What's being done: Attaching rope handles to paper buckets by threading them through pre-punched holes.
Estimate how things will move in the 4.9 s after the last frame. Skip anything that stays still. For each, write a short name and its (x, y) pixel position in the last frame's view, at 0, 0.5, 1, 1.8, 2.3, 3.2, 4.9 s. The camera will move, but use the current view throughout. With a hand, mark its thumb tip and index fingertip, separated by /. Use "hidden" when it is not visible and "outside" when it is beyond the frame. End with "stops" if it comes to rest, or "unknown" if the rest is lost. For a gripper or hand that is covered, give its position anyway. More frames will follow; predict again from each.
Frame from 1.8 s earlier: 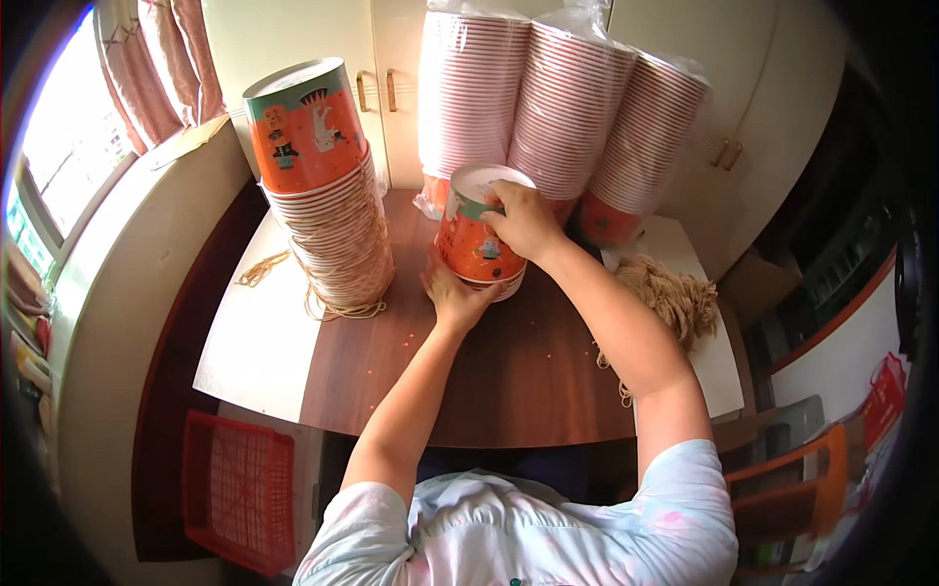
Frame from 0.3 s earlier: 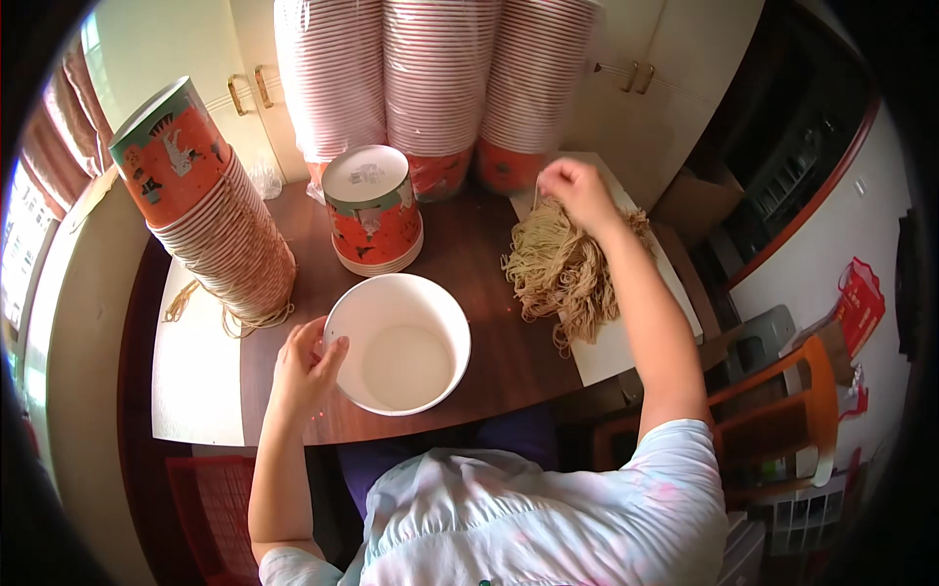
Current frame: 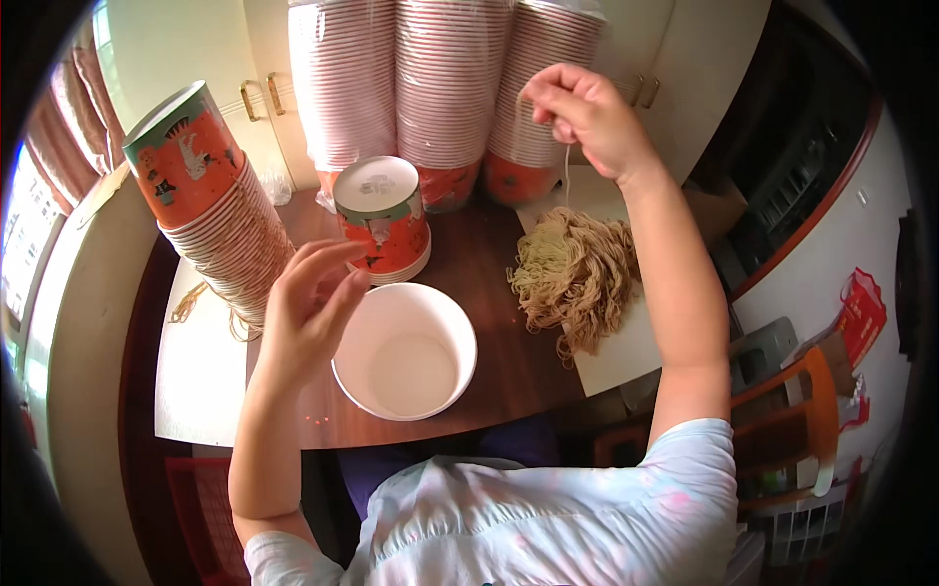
orange paper bucket: (403, 352) (403, 352) (403, 352) (414, 352) (414, 353) (417, 356) (400, 312)
tan rope handle: (565, 146) (424, 264) (399, 332) (375, 334) (360, 337) (352, 342) (399, 381)
left hand: (366, 275)/(363, 250) (414, 310)/(427, 318) (395, 322)/(404, 365) (331, 337)/(339, 334) (334, 344)/(345, 337) (342, 352)/(349, 343) (370, 371)/(376, 364)
right hand: (530, 85)/(527, 95) (458, 214)/(461, 223) (389, 369)/(354, 327) (376, 334)/(384, 338) (366, 335)/(374, 339) (357, 340)/(366, 348) (412, 418)/(389, 400)

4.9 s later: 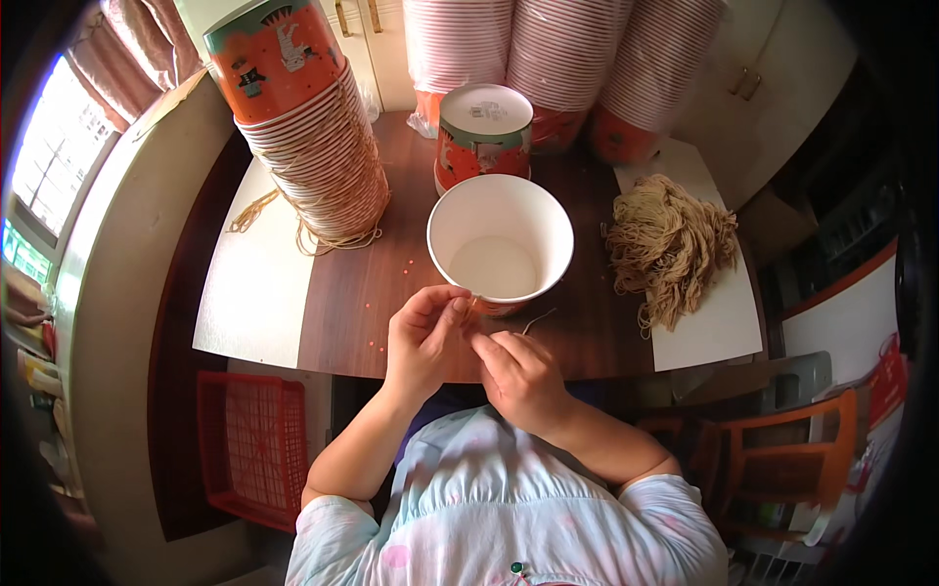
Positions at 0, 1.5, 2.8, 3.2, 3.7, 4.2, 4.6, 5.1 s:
orange paper bucket: (500, 243) (493, 243) (446, 234) (441, 238) (441, 238) (434, 240) (427, 240) (424, 244)
tan rope handle: (487, 316) (476, 312) (462, 315) (463, 315) (458, 317) (454, 314) (447, 313) (441, 321)
left hand: (459, 300)/(466, 294) (464, 326)/(454, 273) (448, 318)/(426, 298) (449, 329)/(450, 315) (441, 329)/(443, 322) (435, 319)/(439, 309) (433, 318)/(435, 311) (429, 339)/(429, 335)
right hand: (491, 358)/(474, 335) (494, 326)/(493, 320) (465, 308)/(457, 308) (466, 312)/(456, 314) (467, 305)/(453, 303) (472, 292)/(462, 302) (476, 289)/(480, 288) (448, 341)/(443, 318)

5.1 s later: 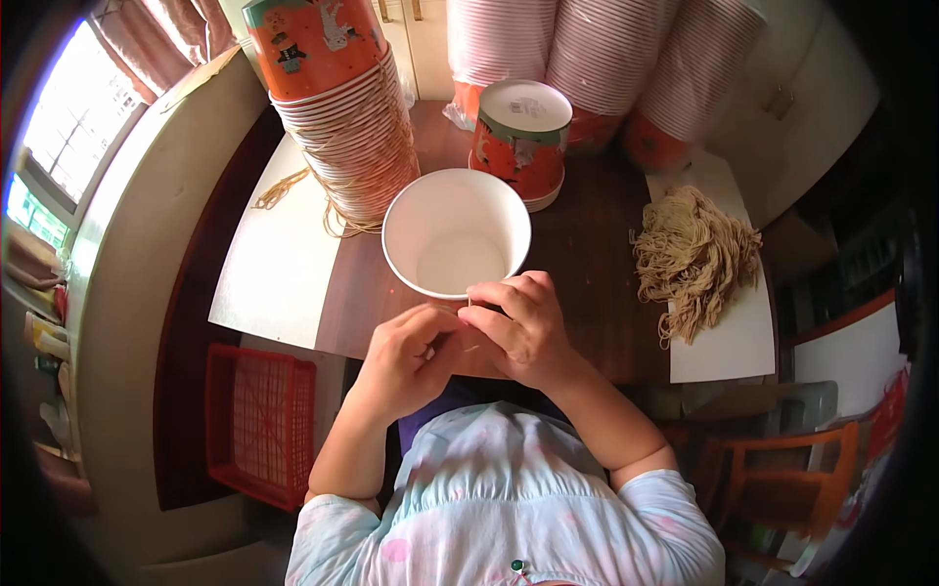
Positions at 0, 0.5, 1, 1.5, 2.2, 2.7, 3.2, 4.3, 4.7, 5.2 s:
orange paper bucket: (456, 234) (472, 256) (542, 265) (542, 265) (543, 261) (522, 279) (527, 284) (557, 303) stops
tan rope handle: (468, 314) (492, 334) (511, 246) (549, 252) (549, 250) (530, 287) (542, 296) (590, 295) (508, 278) (503, 280)
left hand: (454, 331)/(455, 326) (465, 358)/(468, 358) (501, 249)/(480, 256) (490, 260)/(482, 281) (490, 202)/(478, 201) (482, 221)/(470, 218) (482, 232)/(484, 224) (486, 275)/(494, 265) (472, 276)/(486, 271) (475, 284)/(484, 268)
right hand: (472, 334)/(470, 310) (525, 314)/(522, 314) (545, 282)/(517, 196) (574, 241)/(574, 230) (533, 206)/(534, 200) (533, 222)/(537, 219) (531, 227)/(536, 225) (534, 243)/(536, 237) (518, 279)/(521, 280) (515, 279)/(517, 279)

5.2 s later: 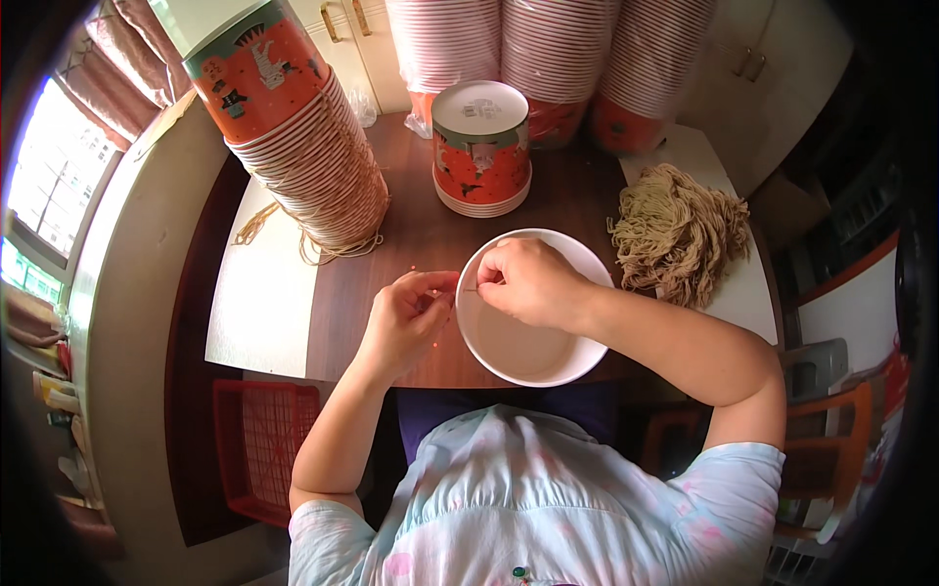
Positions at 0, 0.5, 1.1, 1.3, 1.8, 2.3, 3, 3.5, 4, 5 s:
orange paper bucket: (534, 308) (534, 308) (531, 311) (536, 305) (521, 263) (520, 271) (514, 284) (466, 258) (442, 259) (442, 258)
tan rope handle: (475, 290) (474, 290) (478, 303) (474, 328) (552, 244) (540, 260) (536, 284) (458, 270) (447, 303) (443, 274)
left hand: (448, 298)/(456, 280) (446, 299)/(454, 282) (439, 319)/(435, 314) (426, 352)/(429, 352) (483, 322)/(493, 316) (477, 337)/(477, 333) (469, 359)/(474, 355) (462, 343)/(456, 339) (454, 347)/(450, 338) (456, 354)/(456, 346)
right hand: (487, 288)/(489, 287) (485, 289)/(488, 292) (458, 341)/(486, 315) (502, 380)/(514, 338) (514, 340)/(518, 322) (533, 316)/(535, 306) (505, 384)/(501, 372) (491, 350)/(482, 335) (477, 330)/(461, 323) (472, 329)/(460, 334)

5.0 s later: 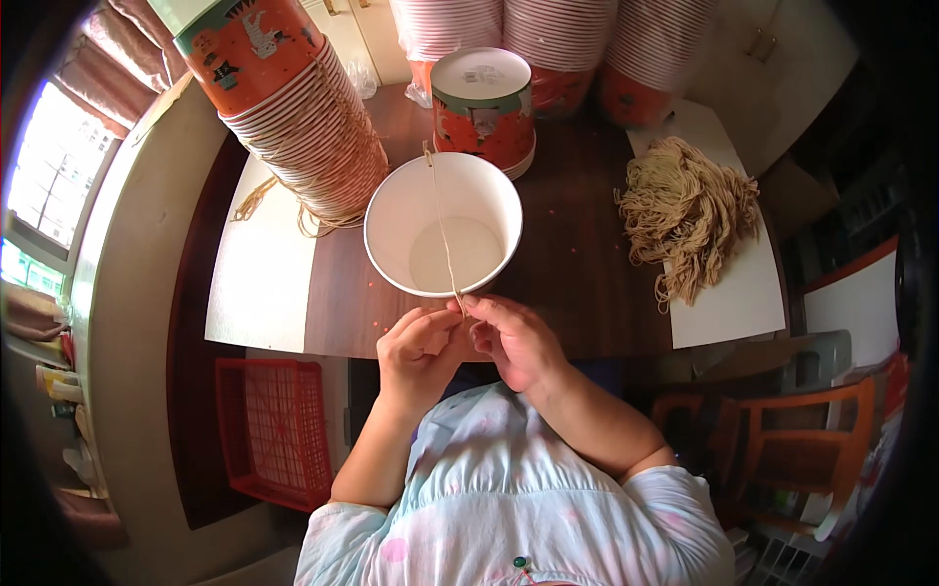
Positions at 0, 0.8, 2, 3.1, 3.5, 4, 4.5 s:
orange paper bucket: (443, 226) (436, 227) (410, 243) outside (245, 42) stops
short stack of orange paper buckets: (497, 158) (497, 158) (497, 158) (497, 158) (497, 158) (476, 160) (478, 170)
tan rope handle: (445, 242) (454, 249) (392, 239) hidden hidden hidden hidden
left hand: (457, 325)/(457, 317) (448, 322)/(449, 307) (374, 316)/(379, 322) (185, 10)/(145, 18) (259, 95)/(205, 86) (504, 182)/(429, 135) (458, 170)/(454, 150)
right hand: (474, 299)/(461, 305) (477, 290)/(486, 287) (486, 250)/(488, 202) outside (375, 89)/(385, 68) (492, 89)/(499, 73) (499, 88)/(512, 76)

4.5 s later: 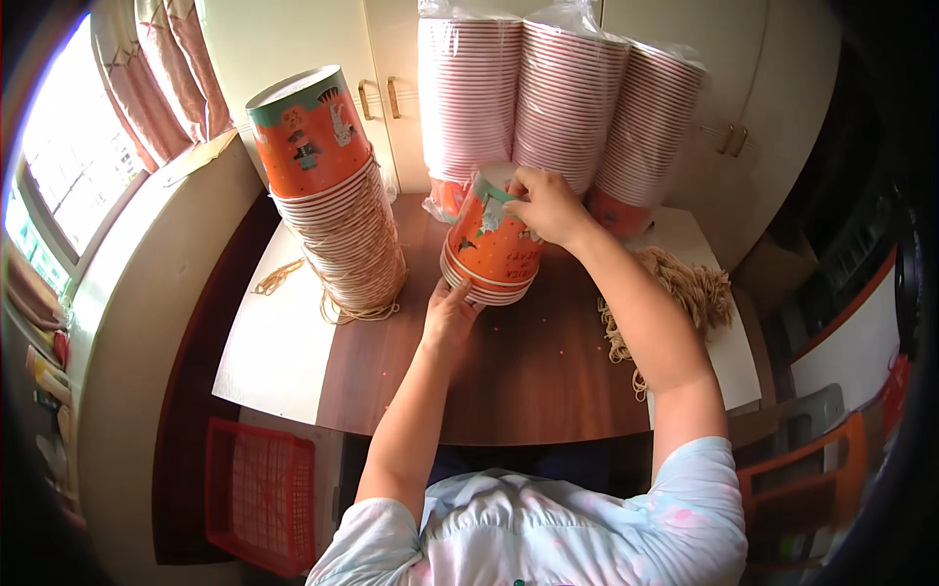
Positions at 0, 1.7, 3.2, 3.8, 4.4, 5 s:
orange paper bucket: (494, 227) (502, 344) (502, 344) (512, 355) (525, 367) (527, 366)
tan rope handle: hidden (632, 275) (535, 357) (514, 311) (478, 345) (475, 347)
left hand: (466, 280)/(463, 262) (424, 353)/(410, 321) (516, 361)/(508, 323) (461, 325)/(465, 308) (450, 353)/(459, 345) (454, 356)/(464, 345)
right hand: (506, 213)/(517, 203) (638, 276)/(634, 272) (526, 377)/(511, 305) (517, 313)/(521, 314) (490, 345)/(494, 350) (482, 347)/(486, 350)

